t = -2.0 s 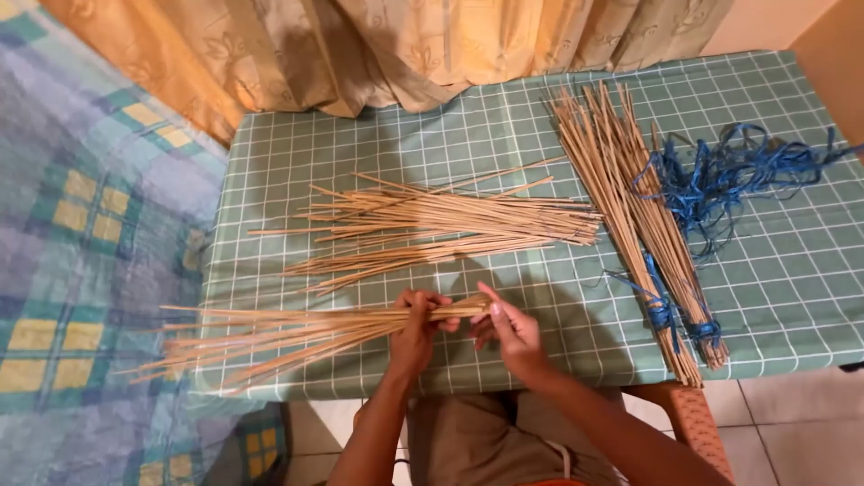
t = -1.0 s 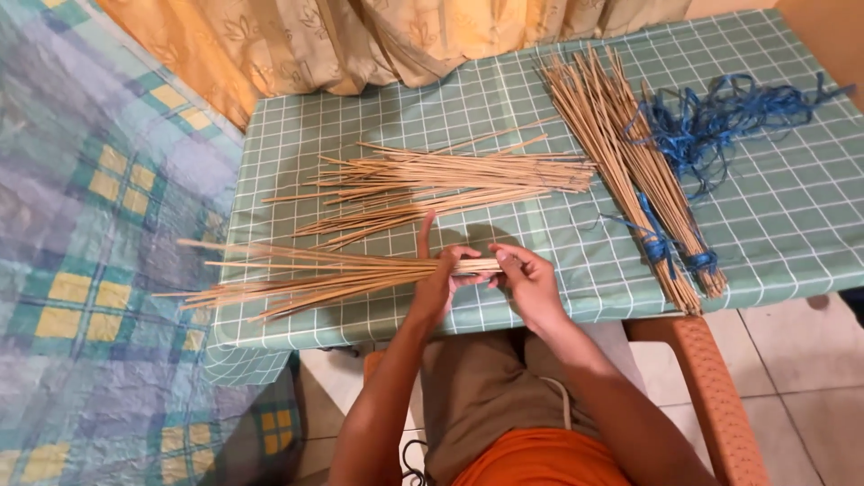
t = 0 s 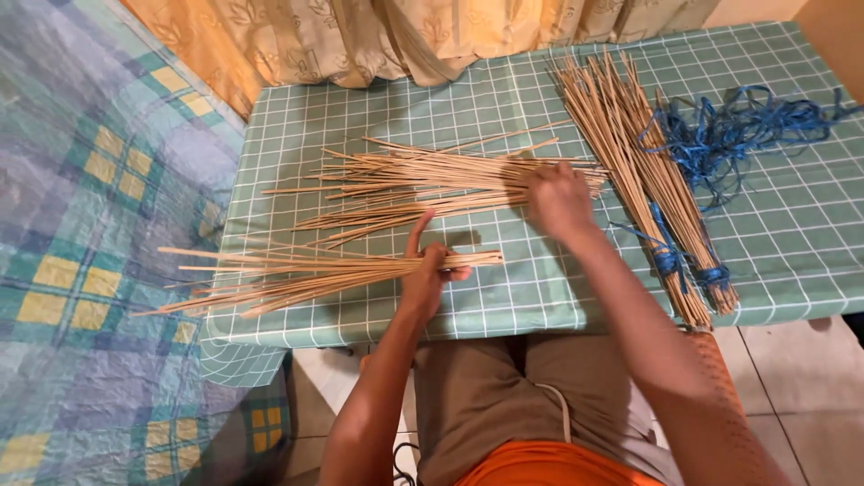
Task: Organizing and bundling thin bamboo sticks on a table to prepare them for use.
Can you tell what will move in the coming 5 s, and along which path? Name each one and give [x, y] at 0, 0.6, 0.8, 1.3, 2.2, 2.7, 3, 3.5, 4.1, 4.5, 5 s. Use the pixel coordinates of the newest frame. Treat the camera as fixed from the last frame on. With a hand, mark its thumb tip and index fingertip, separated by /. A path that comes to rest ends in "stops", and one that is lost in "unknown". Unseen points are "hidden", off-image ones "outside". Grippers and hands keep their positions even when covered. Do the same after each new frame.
untied bunch of bamboo sticks: [337, 273] [349, 274] [346, 266] [349, 272] [352, 257] [349, 266] [350, 269] [358, 270] [349, 275] stops
thin bamboo stick: hidden [512, 171] [526, 178] [477, 217] [422, 236] [387, 248] hidden hidden hidden hidden hidden
left hand: [441, 249]/[427, 214] [461, 225]/[465, 208] [458, 222]/[461, 209] [453, 218]/[447, 197] [441, 225]/[454, 218] [439, 224]/[452, 219] [442, 228]/[454, 221] [453, 232]/[463, 229] [442, 230]/[455, 228] stops
right hand: [533, 197]/[527, 188] [573, 179]/[563, 174] [586, 181]/[584, 186] [554, 212]/[551, 216] [568, 219]/[552, 193] [548, 242]/[554, 187] [534, 257]/[538, 197] [517, 268]/[526, 211] [516, 266]/[553, 196] [526, 253]/[551, 194] [549, 221]/[550, 207]

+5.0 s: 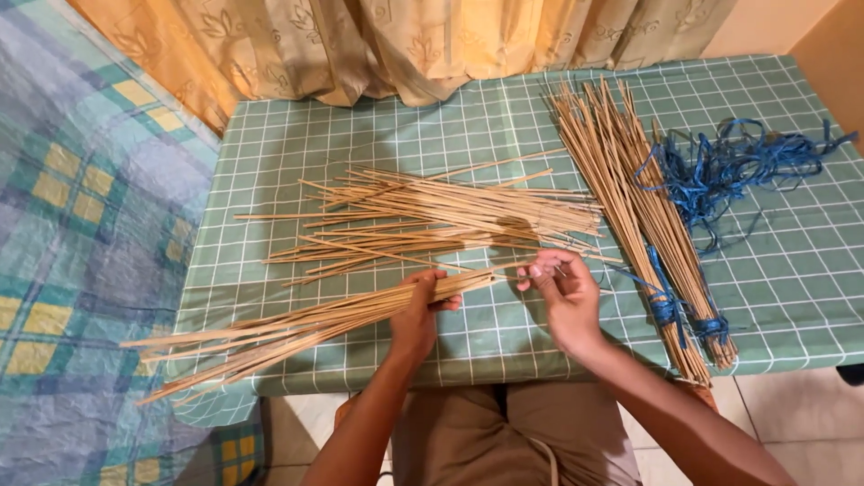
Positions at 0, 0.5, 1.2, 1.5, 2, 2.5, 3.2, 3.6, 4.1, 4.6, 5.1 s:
untied bunch of bamboo sticks: [324, 320] [321, 323] [319, 316] [324, 316] [325, 321] [324, 324] [320, 308] [318, 302] [316, 308] [299, 315] [297, 317]
thin bamboo stick: hidden hidden hidden hidden hidden hidden hidden hidden [397, 281] [373, 283] [374, 282]
left hand: [429, 275]/[439, 274] [433, 276]/[444, 277] [429, 271]/[445, 279] [427, 270]/[443, 278] [436, 272]/[450, 281] [435, 274]/[448, 283] [436, 274]/[439, 252] [436, 273]/[441, 253] [451, 277]/[459, 261] [404, 261]/[423, 269] [401, 260]/[418, 268]
right hand: [538, 269]/[539, 254] [532, 264]/[539, 247] [528, 269]/[525, 263] [530, 267]/[530, 249] [524, 272]/[523, 265] [511, 296]/[505, 274] [544, 246]/[540, 247] [544, 256]/[544, 254] [523, 283]/[511, 284] [545, 251]/[542, 239] [551, 250]/[571, 211]

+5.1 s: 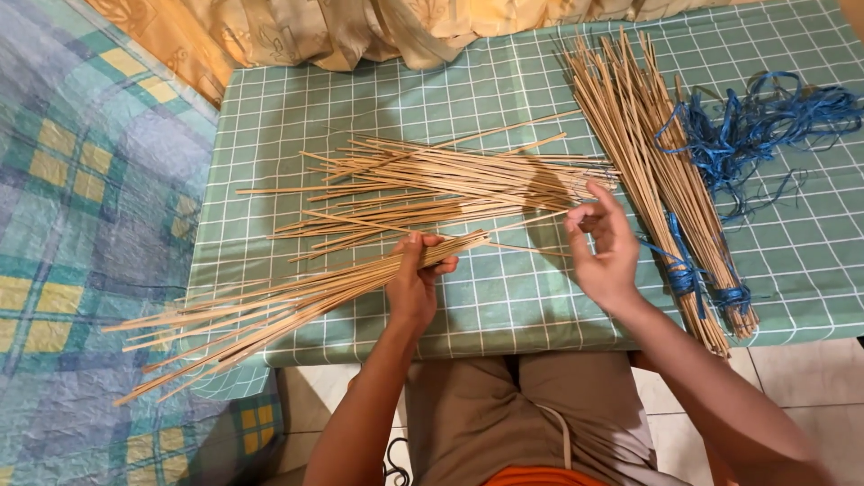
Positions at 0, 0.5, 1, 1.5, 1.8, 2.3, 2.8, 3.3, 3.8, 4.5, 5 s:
untied bunch of bamboo sticks: [308, 296] [321, 298] [328, 290] [318, 295] [317, 294] [318, 287] [311, 288] [305, 292] [322, 300] [310, 300] [309, 298]
thin bamboo stick: [462, 239] [462, 239] [462, 239] [465, 239] [464, 238] [462, 222] [432, 260] [415, 255] hidden hidden hidden
left hand: [412, 235]/[430, 244] [432, 241]/[447, 251] [450, 247]/[469, 263] [436, 246]/[445, 224] [441, 248]/[451, 228] [452, 252]/[465, 235] [435, 247]/[461, 257] [413, 239]/[441, 252] [460, 253]/[481, 260] [455, 252]/[470, 239] [451, 250]/[455, 223]
right hand: [570, 222]/[593, 181] [535, 258]/[544, 215] [513, 268]/[506, 254] [560, 248]/[556, 239] [550, 255]/[549, 252] [571, 228]/[566, 233] [562, 235]/[553, 238] [587, 217]/[578, 228] [534, 257]/[522, 270] [568, 213]/[570, 211] [582, 214]/[577, 218]

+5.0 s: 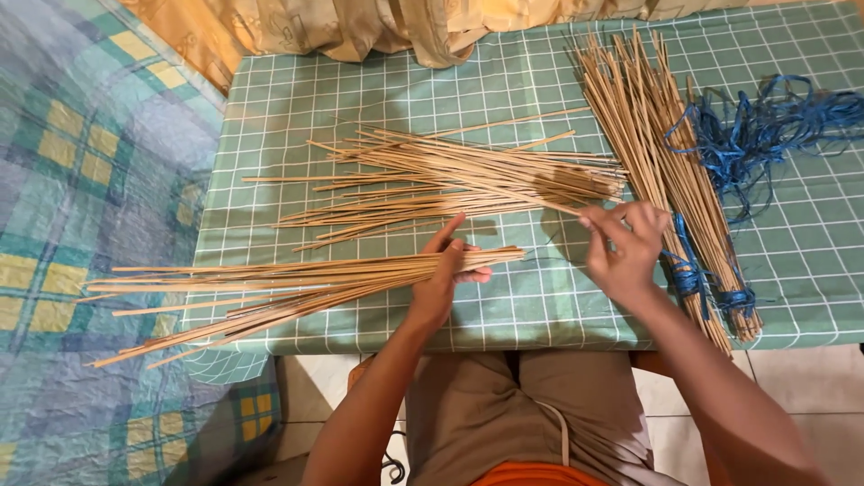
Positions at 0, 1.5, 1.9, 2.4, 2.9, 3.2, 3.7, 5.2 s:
untied bunch of bamboo sticks: [313, 285] [315, 282] [314, 281] [303, 277] [294, 300] [306, 292] [325, 274] [322, 274]
left hand: [457, 243]/[461, 216] [449, 237]/[465, 247] [449, 237]/[467, 243] [466, 246]/[485, 250] [427, 232]/[445, 237] [437, 235]/[455, 243] [456, 242]/[470, 251] [456, 238]/[469, 225]
right hand: [590, 212]/[584, 216] [566, 221]/[570, 210] [587, 207]/[584, 207] [534, 253]/[523, 255] [597, 231]/[585, 207] [563, 259]/[549, 224] [537, 282]/[517, 241] [562, 237]/[558, 244]

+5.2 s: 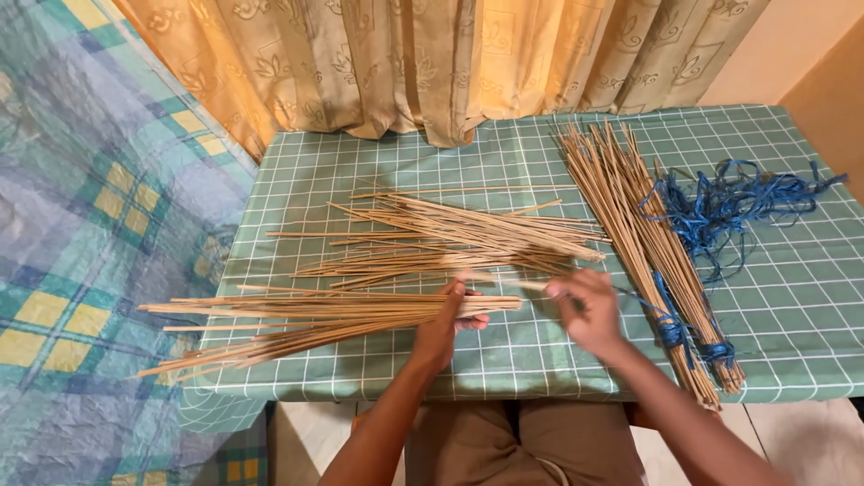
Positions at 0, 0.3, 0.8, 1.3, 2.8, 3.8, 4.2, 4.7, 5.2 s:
untied bunch of bamboo sticks: [335, 317] [337, 316] [314, 340] [326, 334] [354, 296] [341, 305] [344, 306] [347, 310] [355, 300]
left hand: [457, 286]/[469, 277] [450, 291]/[469, 288] [420, 278]/[443, 276] [434, 279]/[453, 282] [452, 271]/[463, 271] [450, 277]/[462, 273] [455, 272]/[466, 270] [473, 284]/[480, 279] [472, 285]/[486, 291]
right hand: [552, 287]/[548, 293] [532, 303]/[526, 306] [570, 287]/[581, 239] [540, 305]/[545, 258] [575, 262]/[570, 264] [603, 273]/[608, 227] [582, 282]/[577, 267] [527, 311]/[520, 288] [523, 307]/[512, 295]

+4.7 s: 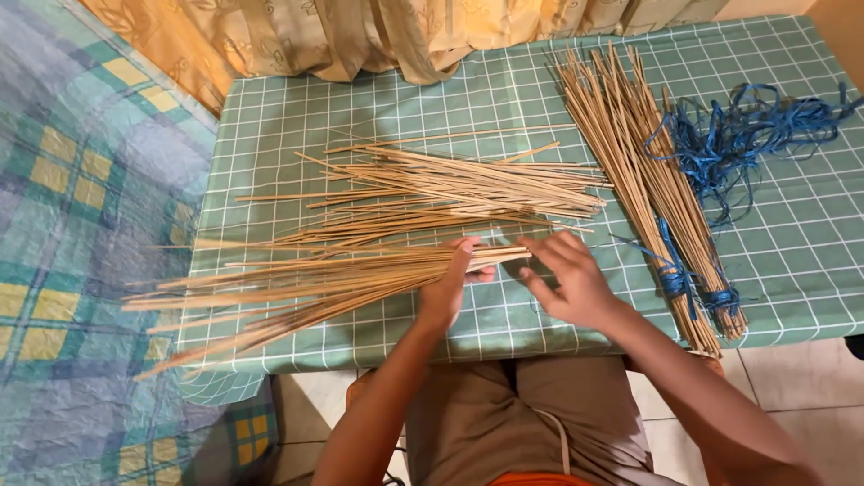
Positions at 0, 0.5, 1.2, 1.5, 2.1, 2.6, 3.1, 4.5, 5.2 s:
untied bunch of bamboo sticks: [331, 281] [337, 272] [340, 268] [327, 260] [334, 262] [333, 271] [324, 285] [320, 294] [322, 285]
thin bamboo stick: hidden hidden hidden hidden [452, 181] [421, 208] [424, 206] [447, 203] [389, 242]
left hand: [466, 245]/[474, 238] [465, 246]/[480, 251] [471, 247]/[475, 267] [464, 242]/[467, 258] [466, 244]/[468, 219] [470, 243]/[483, 246] [449, 234]/[465, 243] [442, 234]/[457, 240] [475, 243]/[478, 224]
right hand: [525, 270]/[518, 247] [521, 269]/[509, 257] [519, 284]/[511, 263] [551, 237]/[553, 235] [584, 218]/[580, 218] [539, 252]/[526, 255] [559, 234]/[559, 217] [547, 244]/[548, 243] [542, 252]/[540, 252]

